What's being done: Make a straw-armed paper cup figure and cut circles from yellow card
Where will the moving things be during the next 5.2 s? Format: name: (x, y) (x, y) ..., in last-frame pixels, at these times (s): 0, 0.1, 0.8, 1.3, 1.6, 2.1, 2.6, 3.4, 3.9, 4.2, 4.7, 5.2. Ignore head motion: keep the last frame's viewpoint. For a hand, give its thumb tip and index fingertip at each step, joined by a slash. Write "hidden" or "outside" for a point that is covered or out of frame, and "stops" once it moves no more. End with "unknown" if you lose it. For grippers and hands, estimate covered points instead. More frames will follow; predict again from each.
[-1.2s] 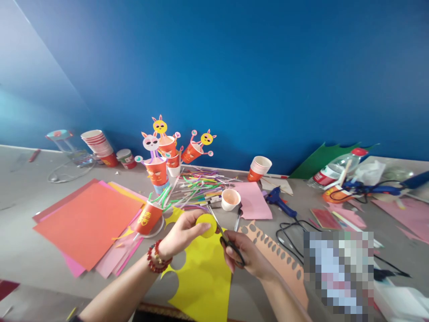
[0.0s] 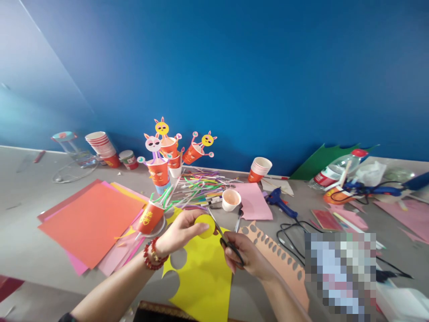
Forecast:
black-handled scissors: (223, 236) (223, 236) (224, 237) (230, 230) (234, 223) (220, 243) (220, 244) (221, 244) (222, 245) (222, 245) (225, 234) (228, 229)
small yellow card circle: (206, 225) (206, 225) (204, 226) (204, 226) (204, 225) (202, 234) (203, 236) (203, 236) (203, 236) (204, 236) (203, 234) (207, 231)
left hand: (212, 225)/(219, 228) (212, 225)/(219, 230) (211, 225)/(217, 233) (211, 224)/(216, 231) (209, 224)/(210, 227) (207, 230)/(207, 238) (208, 231)/(210, 238) (209, 232)/(208, 238) (210, 232)/(210, 239) (211, 233)/(211, 240) (208, 230)/(209, 238) (205, 227)/(208, 230)
right hand: (226, 249)/(228, 252) (226, 249)/(229, 253) (227, 252)/(230, 253) (228, 237)/(229, 244) (231, 229)/(229, 233) (223, 255)/(223, 258) (224, 256)/(224, 260) (224, 257)/(224, 259) (225, 257)/(224, 260) (224, 257)/(224, 260) (226, 242)/(224, 248) (220, 230)/(221, 232)

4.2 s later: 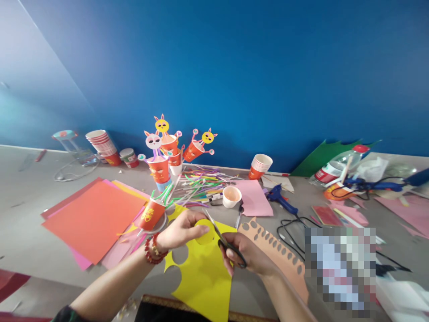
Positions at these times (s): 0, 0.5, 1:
black-handled scissors: (223, 240) (226, 229) (229, 225)
left hand: (212, 228)/(212, 235) (209, 225)/(210, 233) (206, 223)/(209, 226)
right hand: (225, 252)/(225, 255) (227, 237)/(224, 243) (221, 226)/(222, 228)

